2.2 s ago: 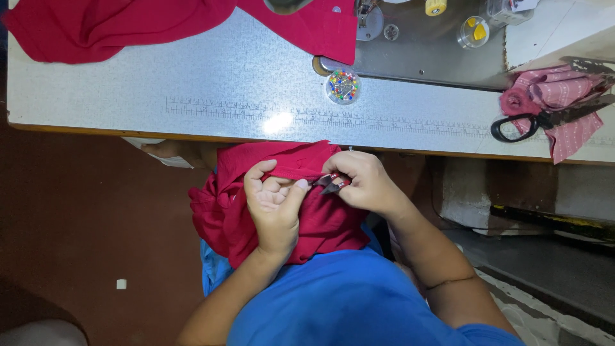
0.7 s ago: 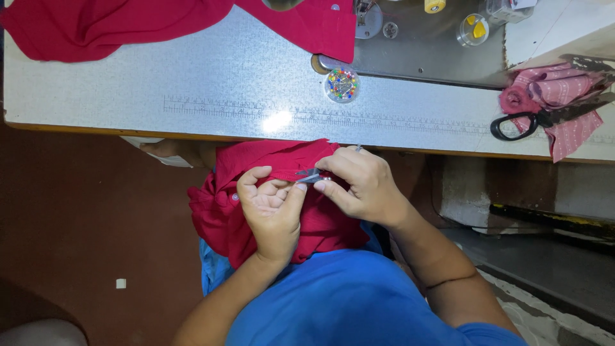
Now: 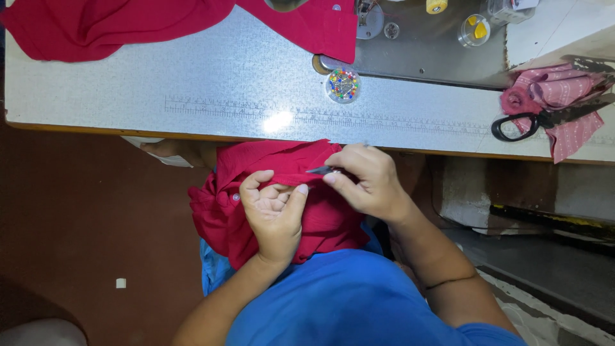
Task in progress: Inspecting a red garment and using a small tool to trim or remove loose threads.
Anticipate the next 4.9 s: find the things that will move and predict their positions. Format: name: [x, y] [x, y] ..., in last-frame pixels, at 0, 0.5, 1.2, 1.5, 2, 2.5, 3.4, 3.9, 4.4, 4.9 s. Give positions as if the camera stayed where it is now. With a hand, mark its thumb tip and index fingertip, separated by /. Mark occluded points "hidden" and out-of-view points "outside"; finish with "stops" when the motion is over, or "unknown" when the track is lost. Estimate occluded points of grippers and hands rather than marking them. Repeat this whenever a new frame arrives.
red-handled thread snips: [329, 171] [322, 171] [318, 149] [348, 135] [432, 108] [367, 162] [373, 173] [382, 191] [383, 200] [349, 179]
thin red fabric scrap: hidden hidden hidden [332, 138] [389, 102] stops
left hand: [303, 188]/[269, 173] [303, 204]/[291, 195] [303, 206]/[296, 197] [309, 210]/[300, 195] [320, 204]/[310, 181] [300, 214]/[298, 203] [252, 201]/[259, 203] [295, 213]/[303, 218] [287, 181]/[287, 188] [285, 173]/[263, 169]
right hand: [325, 174]/[324, 168] [320, 167]/[312, 161] [320, 147]/[311, 141] [340, 132]/[333, 133] [424, 110]/[419, 94] [351, 166]/[347, 163] [356, 167]/[354, 173] [378, 180]/[362, 186] [369, 195]/[360, 200] [341, 181]/[337, 173]

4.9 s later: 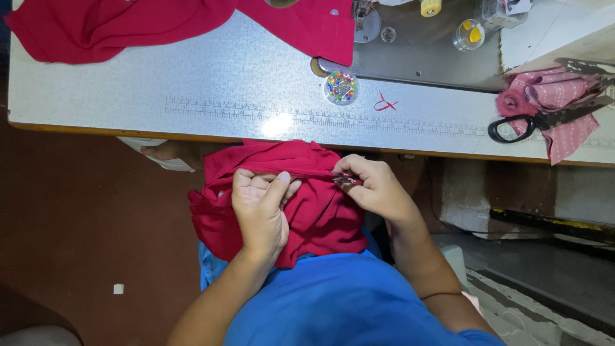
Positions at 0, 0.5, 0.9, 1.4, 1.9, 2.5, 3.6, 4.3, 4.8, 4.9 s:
red-handled thread snips: [348, 180] [341, 185] [315, 169] [332, 169] [343, 175] [332, 177] [330, 176] [339, 179] [333, 180] [333, 180]
left hand: [284, 174]/[262, 170] [289, 173]/[261, 162] [292, 177]/[266, 165] [303, 181]/[276, 166] [308, 180]/[275, 159] [313, 182]/[276, 156] [318, 183]/[280, 156] [318, 188]/[283, 162] stops
right hand: [340, 182]/[336, 174] [325, 193]/[325, 167] [309, 180]/[311, 159] [312, 171]/[308, 167] [339, 185]/[334, 165] [333, 187]/[332, 173] [330, 182]/[329, 175] [340, 184]/[339, 177] [332, 185]/[333, 178] [333, 185]/[333, 178]

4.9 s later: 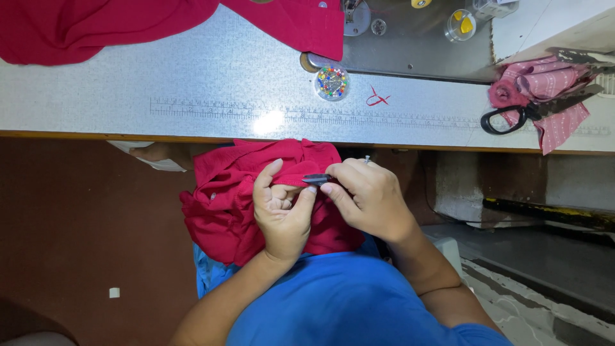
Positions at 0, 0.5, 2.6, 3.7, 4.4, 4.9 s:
red garment: [273, 200] [275, 201] [278, 198] [274, 209] [278, 207] [290, 199]
red-handled thread snips: [325, 180] [398, 131] [421, 78] [434, 82] stops
left hand: [313, 189]/[278, 162] [288, 186]/[258, 165] unknown
right hand: [326, 184]/[326, 177] [377, 132]/[385, 118] [410, 85]/[420, 66] [313, 206]/[308, 196] [322, 177]/[317, 174] [362, 130]/[357, 123]

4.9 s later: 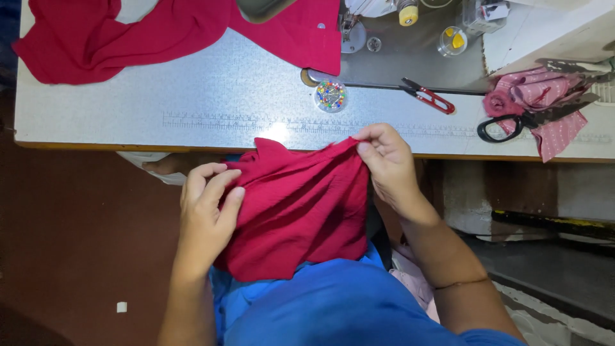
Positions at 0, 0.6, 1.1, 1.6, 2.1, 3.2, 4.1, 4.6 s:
red garment: [293, 210] [306, 201] [299, 206] [300, 209] [303, 209] stops
left hand: [244, 194]/[243, 175] [252, 187]/[247, 172] [297, 168]/[296, 159] [302, 184]/[299, 183] [296, 174]/[301, 171] [297, 149]/[297, 144] [282, 146]/[289, 143] [279, 144]/[278, 135]
right hand: [361, 142]/[356, 135] [363, 119]/[357, 114] [358, 139]/[355, 125] [350, 151]/[343, 135] [340, 160]/[333, 139] [343, 135]/[345, 134] [343, 138]/[344, 129] [349, 135]/[348, 127]

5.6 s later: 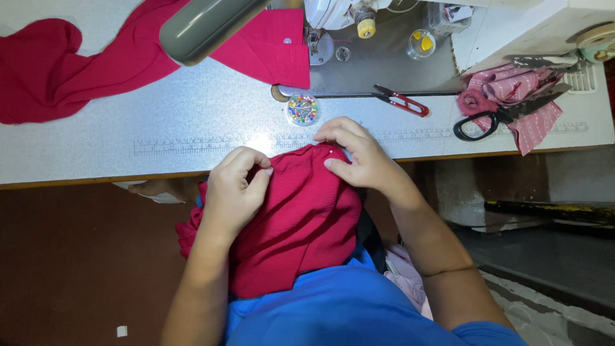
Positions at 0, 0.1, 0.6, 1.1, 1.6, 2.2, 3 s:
left hand: [268, 170]/[269, 169] [269, 171]/[271, 172] [268, 167]/[276, 168] [274, 140]/[282, 142] [269, 157]/[270, 147] [264, 153]/[262, 132] [262, 153]/[262, 132]
right hand: [321, 159]/[315, 140] [318, 162]/[311, 139] [311, 154]/[314, 153] [319, 144]/[321, 141] [314, 155]/[320, 149] [315, 147]/[319, 143] [321, 112]/[319, 110]

